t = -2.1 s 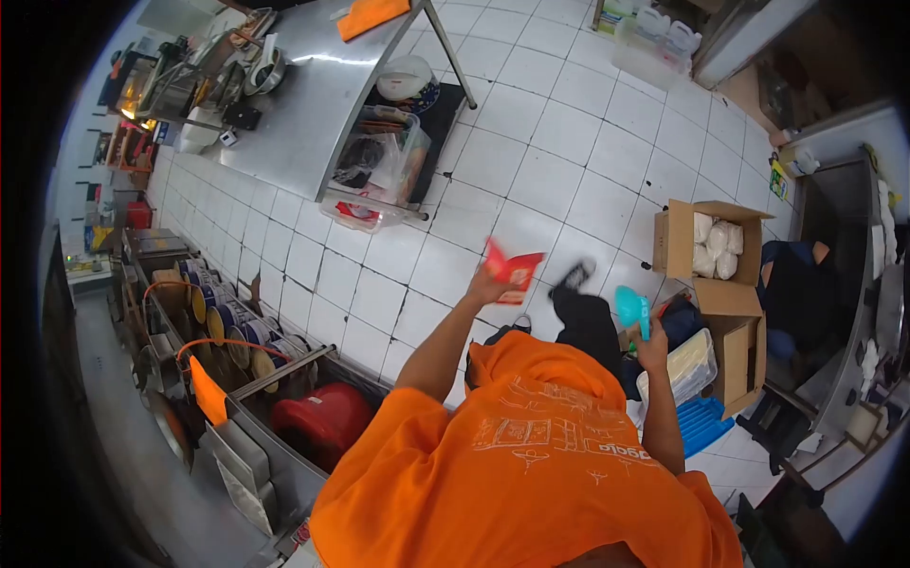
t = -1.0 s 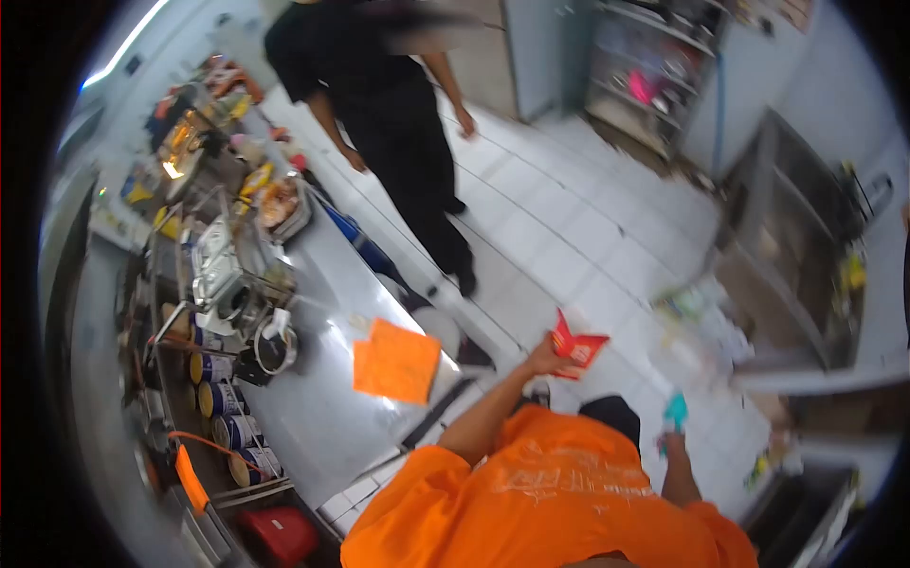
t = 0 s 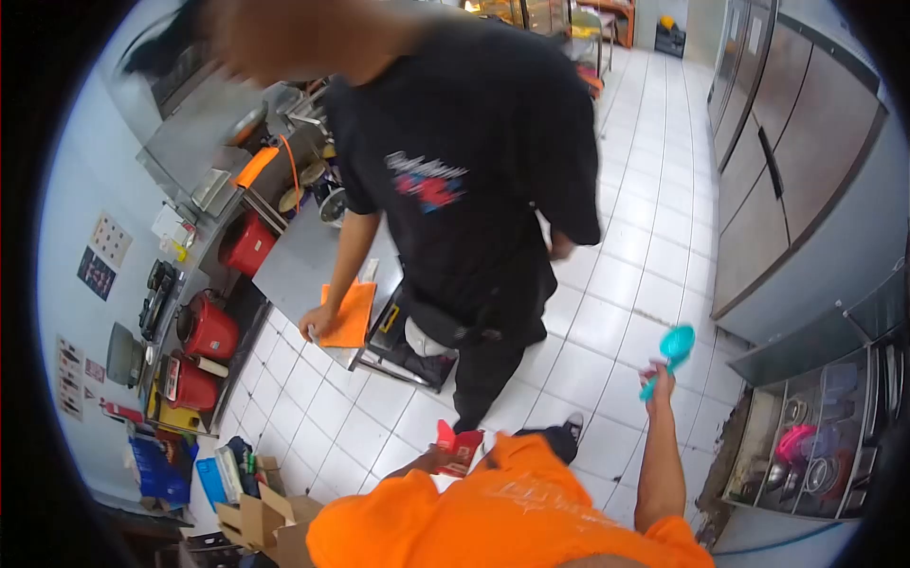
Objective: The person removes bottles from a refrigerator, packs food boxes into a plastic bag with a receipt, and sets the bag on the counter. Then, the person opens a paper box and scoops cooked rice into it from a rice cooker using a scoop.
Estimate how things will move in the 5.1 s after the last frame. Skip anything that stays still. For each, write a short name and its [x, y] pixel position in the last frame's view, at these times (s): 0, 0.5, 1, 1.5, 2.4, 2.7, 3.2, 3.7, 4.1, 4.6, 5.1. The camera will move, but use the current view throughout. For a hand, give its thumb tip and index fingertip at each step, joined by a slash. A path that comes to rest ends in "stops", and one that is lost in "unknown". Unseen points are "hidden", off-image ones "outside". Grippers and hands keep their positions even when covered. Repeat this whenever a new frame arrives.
red paper takeout box: [458, 449] [512, 448] [509, 408] [459, 401] [448, 356] [441, 355] [453, 356] [432, 373] stops
teal plastic rice scoop: [673, 351] [689, 299] [533, 297] [402, 337] [427, 250] [432, 245] [435, 241] [445, 321] [409, 315] stops
white rice cooker lid: [427, 338] [427, 338] [427, 338] [434, 328] [431, 282] stops
left hand: [463, 457]/[435, 447] [517, 448]/[502, 454] [515, 400]/[505, 423] [464, 396]/[458, 411] [451, 354]/[447, 346] [445, 352]/[442, 347] [458, 350]/[453, 361] [439, 370]/[433, 377] [449, 375]/[442, 380] stops
right hand: [657, 363]/[653, 364] [676, 312]/[670, 321] [542, 288]/[539, 285] [416, 334]/[417, 326] [425, 262]/[420, 267] [429, 257]/[423, 263] [430, 254]/[426, 256] [458, 308]/[449, 305] [417, 309]/[410, 303] [430, 319]/[422, 311] [422, 313]/[415, 309]

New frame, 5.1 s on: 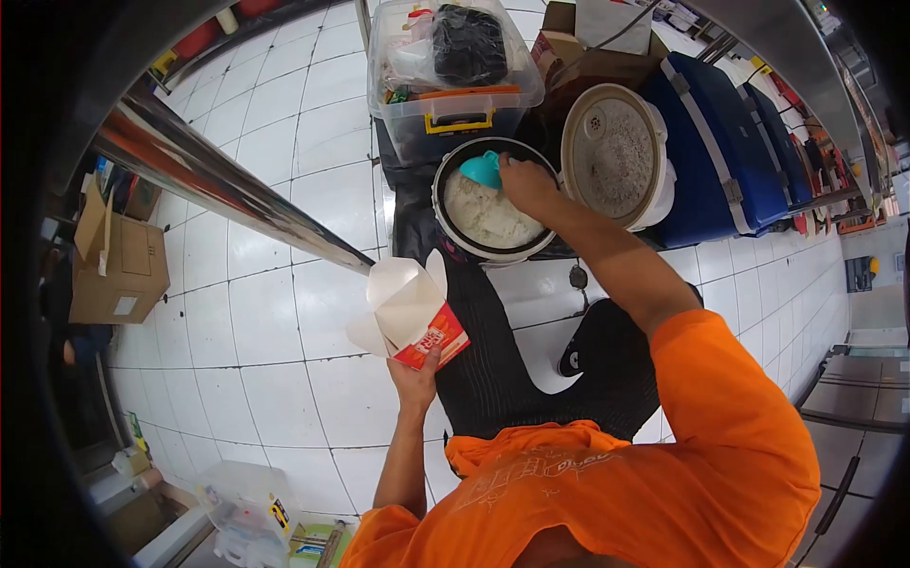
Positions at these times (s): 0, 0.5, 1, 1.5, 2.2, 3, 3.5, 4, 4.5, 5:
red paper takeout box: [414, 315] [418, 316] [420, 312] [429, 301] [469, 237] [464, 269] [478, 269] [434, 286] [421, 298] [405, 324]
teal plastic rice scoop: [483, 170] [490, 199] [476, 211] [485, 220] [541, 188] [521, 222] [470, 281] [554, 191] [537, 170] [467, 199]
left hand: [435, 344]/[410, 329] [440, 343]/[418, 331] [440, 342]/[407, 323] [452, 337]/[412, 312] [423, 295]/[440, 241] [422, 266]/[453, 240] [417, 272]/[448, 244] [421, 276]/[438, 259] [387, 293]/[418, 267] [365, 328]/[395, 301]
right hand: [516, 180]/[512, 160] [517, 217]/[516, 209] [516, 224]/[514, 220] [517, 230]/[513, 232] [580, 225]/[573, 173] [574, 249]/[569, 188] [537, 289]/[535, 256] [609, 219]/[614, 189] [575, 186]/[581, 180] [493, 208]/[500, 209]

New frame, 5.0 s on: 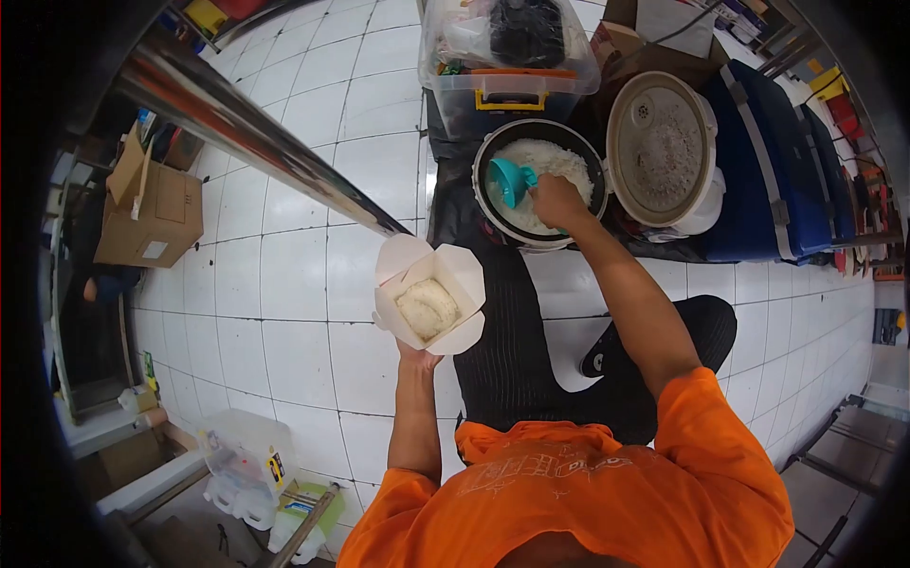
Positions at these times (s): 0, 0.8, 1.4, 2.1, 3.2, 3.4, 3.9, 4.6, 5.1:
red paper takeout box: [429, 298] [461, 252] [459, 260] [426, 332] [513, 328] [496, 324] [509, 354] hidden hidden
teal plastic rice scoop: [510, 180] [530, 214] [721, 161] [605, 165] [533, 168] [554, 205] [562, 187] [572, 189] [579, 191]
white rice cooker lid: [661, 149] [661, 149] [657, 148] [530, 182] stops
left hand: [388, 296]/[423, 273] [413, 255]/[449, 230] [423, 271]/[457, 253] [399, 305]/[448, 288] [477, 284]/[533, 269] [456, 298]/[496, 279] [453, 327]/[492, 295] unknown
right hand: [536, 192]/[543, 194] [577, 229]/[574, 198] [699, 181]/[710, 163] [631, 212]/[640, 185] [594, 176]/[583, 161] [599, 184]/[589, 178] [595, 177]/[577, 155] unknown

